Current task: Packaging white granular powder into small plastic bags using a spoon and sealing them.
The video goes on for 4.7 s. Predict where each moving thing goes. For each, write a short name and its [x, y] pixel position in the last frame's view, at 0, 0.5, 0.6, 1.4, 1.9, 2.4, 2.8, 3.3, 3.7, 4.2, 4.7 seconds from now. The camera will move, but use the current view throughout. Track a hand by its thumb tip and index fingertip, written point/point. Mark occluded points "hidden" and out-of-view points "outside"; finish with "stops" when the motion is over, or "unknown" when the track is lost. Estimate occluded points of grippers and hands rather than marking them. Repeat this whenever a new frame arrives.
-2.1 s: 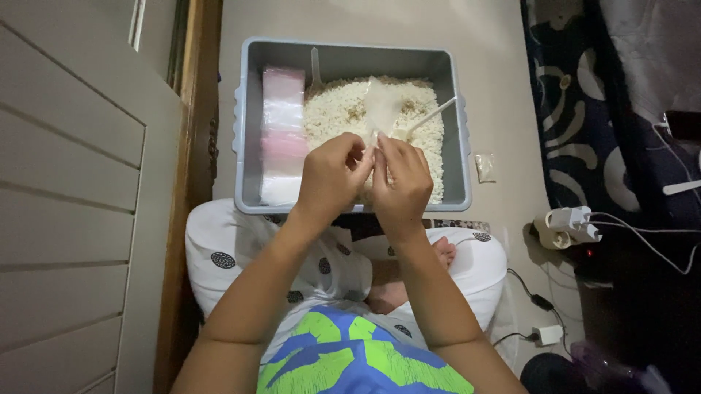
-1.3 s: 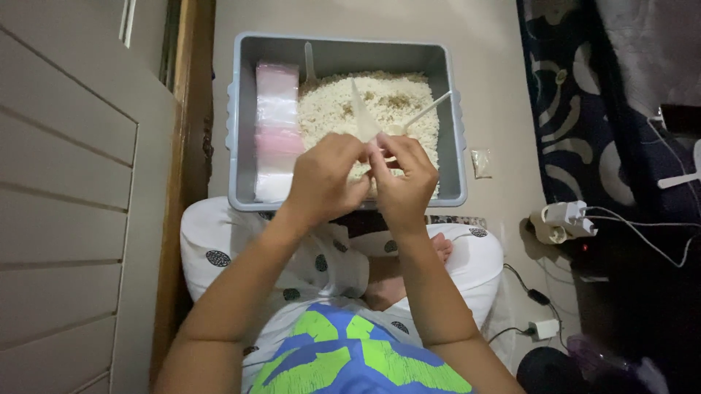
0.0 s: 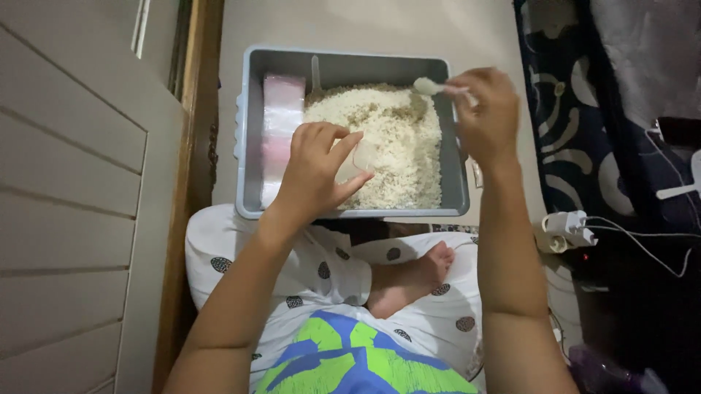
white plastic spoon: [444, 89] [426, 160] [429, 145] [420, 143] [428, 137] [412, 135] [422, 167] [433, 145] [442, 134] [413, 144] [452, 106]
right hand: [455, 89]/[449, 85] [424, 161]/[422, 160] [445, 136]/[445, 139] [452, 123]/[444, 129] [461, 129]/[456, 134] [423, 141]/[416, 143] [433, 174]/[427, 171] [456, 129]/[449, 134] [476, 118]/[470, 120] [438, 127]/[436, 131] [484, 100]/[479, 102]

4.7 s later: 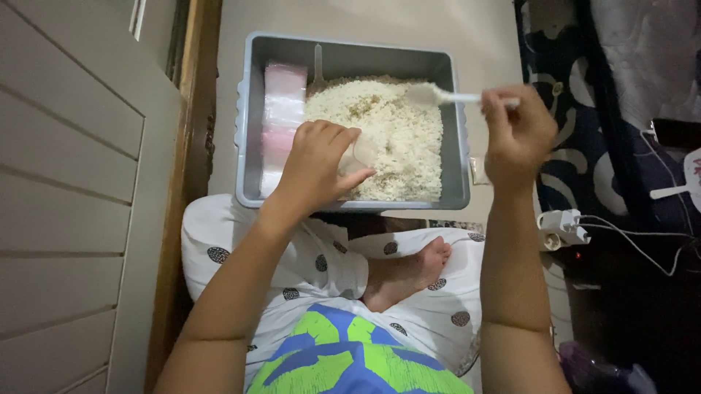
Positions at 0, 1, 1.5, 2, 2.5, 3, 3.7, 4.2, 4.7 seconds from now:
white plastic spoon: [460, 97] [434, 143] [442, 132] [450, 125] [412, 137] [435, 128] [427, 119] [420, 160] [447, 135]
left hand: [369, 174]/[361, 133] [369, 174]/[361, 133] [368, 175]/[362, 133] [369, 173]/[364, 133] [370, 171]/[362, 131] [368, 171]/[361, 128] [370, 171]/[368, 121] [369, 172]/[364, 117] [368, 173]/[355, 126]
right hand: [490, 93]/[485, 96] [449, 142]/[449, 141] [469, 120]/[464, 120] [490, 110]/[480, 113] [428, 121]/[425, 130] [462, 127]/[455, 129] [430, 120]/[429, 119] [423, 166]/[419, 162] [473, 125]/[468, 129]

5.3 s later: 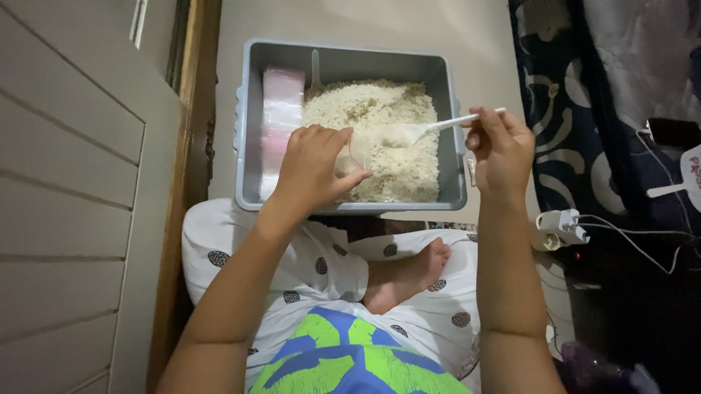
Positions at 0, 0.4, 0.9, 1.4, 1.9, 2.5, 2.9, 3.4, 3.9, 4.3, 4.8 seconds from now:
small clear zip bag: [356, 152] [352, 158] [354, 153] [352, 155] [358, 154] [374, 160] [368, 150] [364, 152] [369, 159] [372, 159] [367, 153]
white plastic spoon: [444, 124] [413, 133] [455, 120] [419, 142] [446, 137] stops
left hand: [365, 174]/[351, 133] [365, 174]/[352, 134] [363, 173]/[352, 133] [361, 170]/[352, 135] [369, 167]/[359, 136] [366, 151]/[363, 144] [352, 144]/[351, 146] [352, 144]/[351, 148] [363, 152]/[362, 152] [358, 149]/[357, 151] [356, 145]/[357, 145]
right hand: [485, 109]/[474, 112] [423, 126]/[420, 127] [486, 116]/[479, 119] [417, 134]/[416, 132] [392, 166]/[399, 152] [387, 149]/[388, 145] [380, 166]/[412, 109] [374, 155]/[410, 99] [379, 150]/[379, 152] [393, 144]/[394, 148] [388, 145]/[385, 149]

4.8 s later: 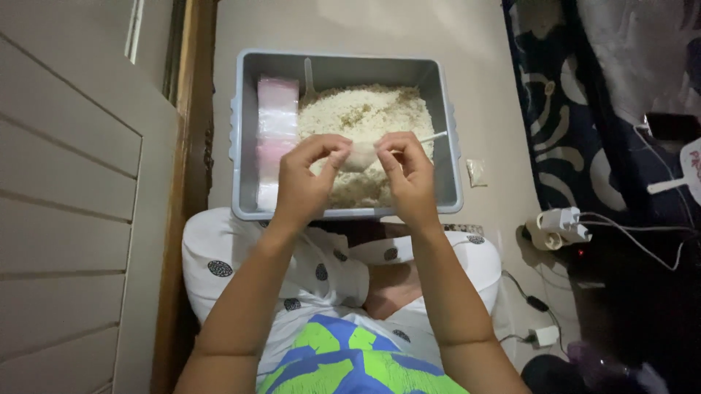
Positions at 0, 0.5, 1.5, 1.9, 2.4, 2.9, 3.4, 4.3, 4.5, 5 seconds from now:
small clear zip bag: [360, 156] [364, 178] [367, 168] [373, 170] [368, 145] [363, 129] [361, 137] [364, 147] [364, 152] [362, 168]
left hand: [349, 149]/[350, 149] [360, 161]/[360, 162] [356, 158]/[352, 161] [366, 168]/[359, 154] [366, 176]/[342, 183] [361, 162]/[347, 172] [355, 167]/[344, 134] [359, 164]/[353, 158] [361, 168]/[352, 161] [356, 163]/[348, 165]
right hand: [381, 148]/[378, 152] [367, 159]/[367, 162] [388, 150]/[385, 158] [394, 147]/[392, 149] [363, 165]/[367, 163] [366, 165]/[369, 176] [359, 168]/[369, 179] [363, 168]/[368, 173] [368, 160]/[366, 163] [369, 153]/[369, 160]

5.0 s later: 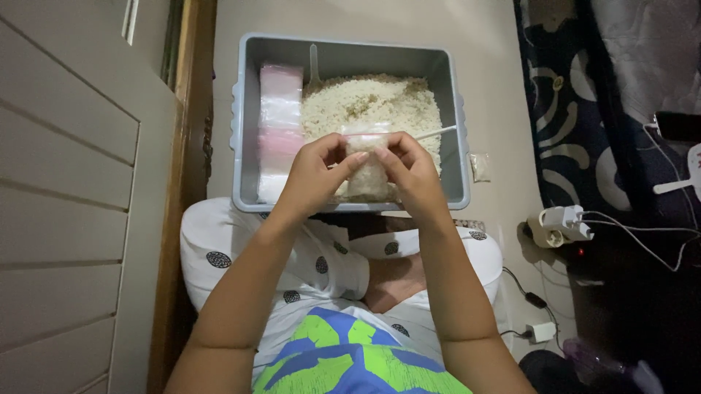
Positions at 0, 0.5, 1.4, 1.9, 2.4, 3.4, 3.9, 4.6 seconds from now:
small clear zip bag: [367, 162] [366, 165] [361, 157] [360, 141] [360, 138] [369, 151] [372, 167] [360, 166]
left hand: [361, 156]/[353, 158] [361, 151]/[361, 154] [361, 156]/[354, 142] [361, 156]/[349, 122] [357, 163]/[339, 117] [368, 173]/[353, 119] [365, 172]/[360, 164] [337, 133]/[344, 149]
right hand: [375, 147]/[375, 154] [373, 149]/[374, 158] [365, 165]/[373, 172] [366, 164]/[373, 176] [366, 168]/[375, 178] [364, 160]/[371, 158] [380, 152]/[376, 150] [361, 189]/[364, 148]

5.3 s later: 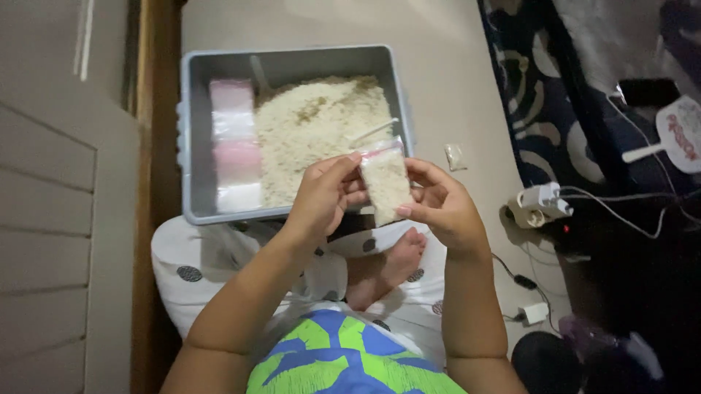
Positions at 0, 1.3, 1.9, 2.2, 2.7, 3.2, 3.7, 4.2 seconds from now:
small clear zip bag: [386, 182] [468, 155] [460, 141] [462, 140] [452, 140] stops
left hand: [360, 154]/[371, 159] [439, 155]/[440, 157] [432, 145]/[433, 144] [433, 143]/[434, 143] [429, 144]/[425, 145] [470, 135]/[471, 134] [430, 135]/[436, 127] [292, 154]/[290, 145]
right hand: [399, 212]/[402, 163] [462, 176]/[466, 172] [455, 163]/[459, 164] [455, 163]/[460, 165] [460, 161]/[459, 165] [478, 136]/[474, 141] [450, 126]/[443, 131] [364, 144]/[365, 141]

